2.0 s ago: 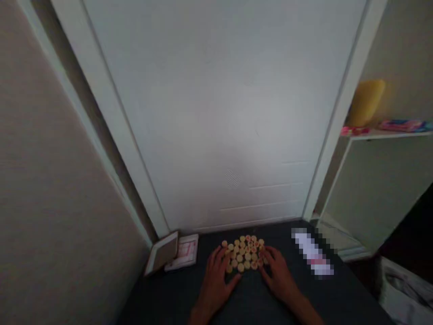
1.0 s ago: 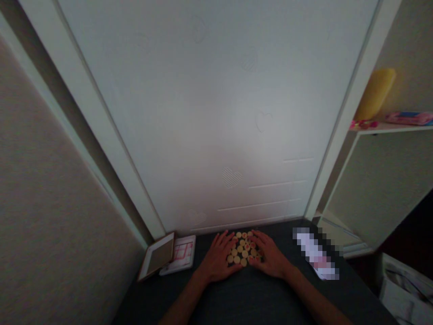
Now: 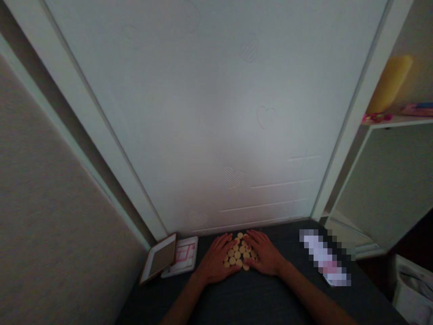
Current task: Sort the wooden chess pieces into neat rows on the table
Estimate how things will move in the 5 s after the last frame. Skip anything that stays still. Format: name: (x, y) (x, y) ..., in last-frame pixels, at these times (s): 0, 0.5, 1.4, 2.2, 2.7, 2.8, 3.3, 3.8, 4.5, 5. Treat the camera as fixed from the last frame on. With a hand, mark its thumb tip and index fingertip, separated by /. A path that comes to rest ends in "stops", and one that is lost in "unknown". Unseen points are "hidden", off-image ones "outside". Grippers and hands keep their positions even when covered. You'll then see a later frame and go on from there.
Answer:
round wooden chess piece: hidden hidden (261, 264) (252, 284) (252, 283) (253, 280) (253, 282) stops
left hand: (239, 270)/(239, 242) (241, 275)/(241, 253) (249, 281)/(253, 282) (252, 283)/(254, 281) (251, 285)/(253, 279) (252, 288)/(253, 275) (253, 289)/(253, 277) (253, 290)/(252, 278) (254, 291)/(256, 284) (255, 289)/(255, 284)
right hand: (247, 264)/(243, 238) (270, 257)/(266, 247) (266, 274)/(260, 265) (254, 294)/(250, 282) (254, 292)/(250, 279) (255, 289)/(251, 277) (256, 291)/(252, 280) (254, 288)/(253, 282) (254, 286)/(256, 285) (256, 284)/(254, 284)

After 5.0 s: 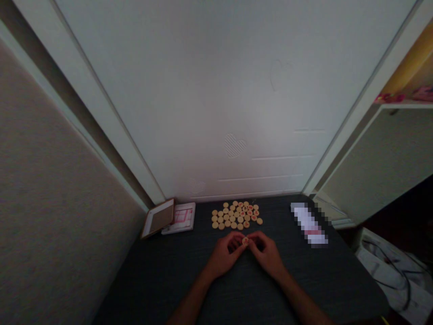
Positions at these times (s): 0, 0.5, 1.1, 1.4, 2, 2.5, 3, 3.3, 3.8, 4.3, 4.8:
round wooden chess piece: (246, 241) (245, 241) (245, 241) (246, 240) (245, 240) (245, 240) (245, 242) (245, 241) (255, 239) (274, 234) (275, 232)
right hand: (248, 241)/(246, 241) (246, 242)/(246, 240) (247, 240)/(246, 241) (246, 242)/(246, 240) (248, 239)/(247, 241) (246, 241)/(246, 239) (248, 239)/(247, 241) (246, 241)/(247, 240) (257, 238)/(257, 239) (274, 233)/(275, 236) (277, 230)/(277, 232)

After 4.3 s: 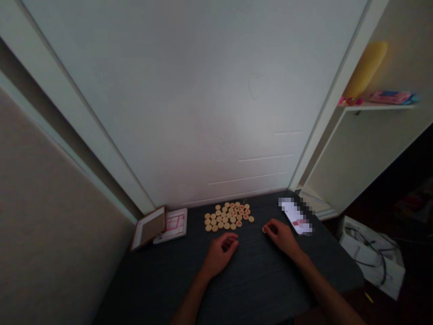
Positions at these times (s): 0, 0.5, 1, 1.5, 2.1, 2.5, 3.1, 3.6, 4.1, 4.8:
round wooden chess piece: (239, 224) (239, 224) (239, 224) (240, 228) (243, 238) (234, 239) (236, 236) stops
right hand: (264, 228)/(266, 231) (267, 225)/(267, 227) (267, 229)/(265, 225) (243, 239)/(236, 231) (244, 242)/(240, 231) (236, 251)/(230, 241) (239, 242)/(234, 233) (239, 237)/(239, 234) (239, 238)/(241, 239) (240, 236)/(240, 238)

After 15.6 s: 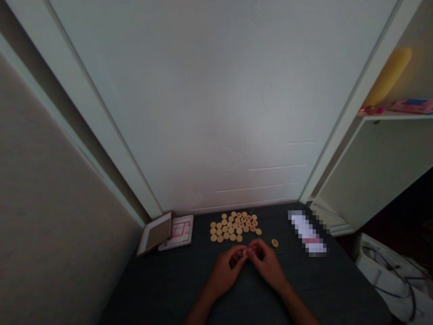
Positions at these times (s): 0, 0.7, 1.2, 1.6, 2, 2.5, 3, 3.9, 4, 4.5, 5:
round wooden chess piece: (246, 252) (265, 242) (272, 239) (267, 243) stops
round wooden chess piece: (255, 223) (255, 223) (255, 223) (255, 223) (255, 223) (255, 223) (255, 223) (243, 257) (244, 256) (244, 253) (244, 252)
left hand: (247, 257)/(248, 250) (245, 256)/(246, 246) (243, 255)/(245, 245) (244, 255)/(245, 245) (244, 256)/(245, 246) (244, 256)/(246, 250) (241, 252)/(241, 261) (241, 253)/(242, 251) (242, 254)/(243, 255) (243, 253)/(245, 250) (244, 256)/(245, 249)
right hand: (248, 250)/(248, 249) (265, 244)/(262, 239) (275, 246)/(271, 235) (271, 249)/(265, 239) (275, 253)/(268, 242) (278, 255)/(269, 244) (263, 229)/(254, 221) (243, 264)/(240, 256) (243, 263)/(241, 255) (243, 258)/(243, 249) (245, 255)/(244, 248)

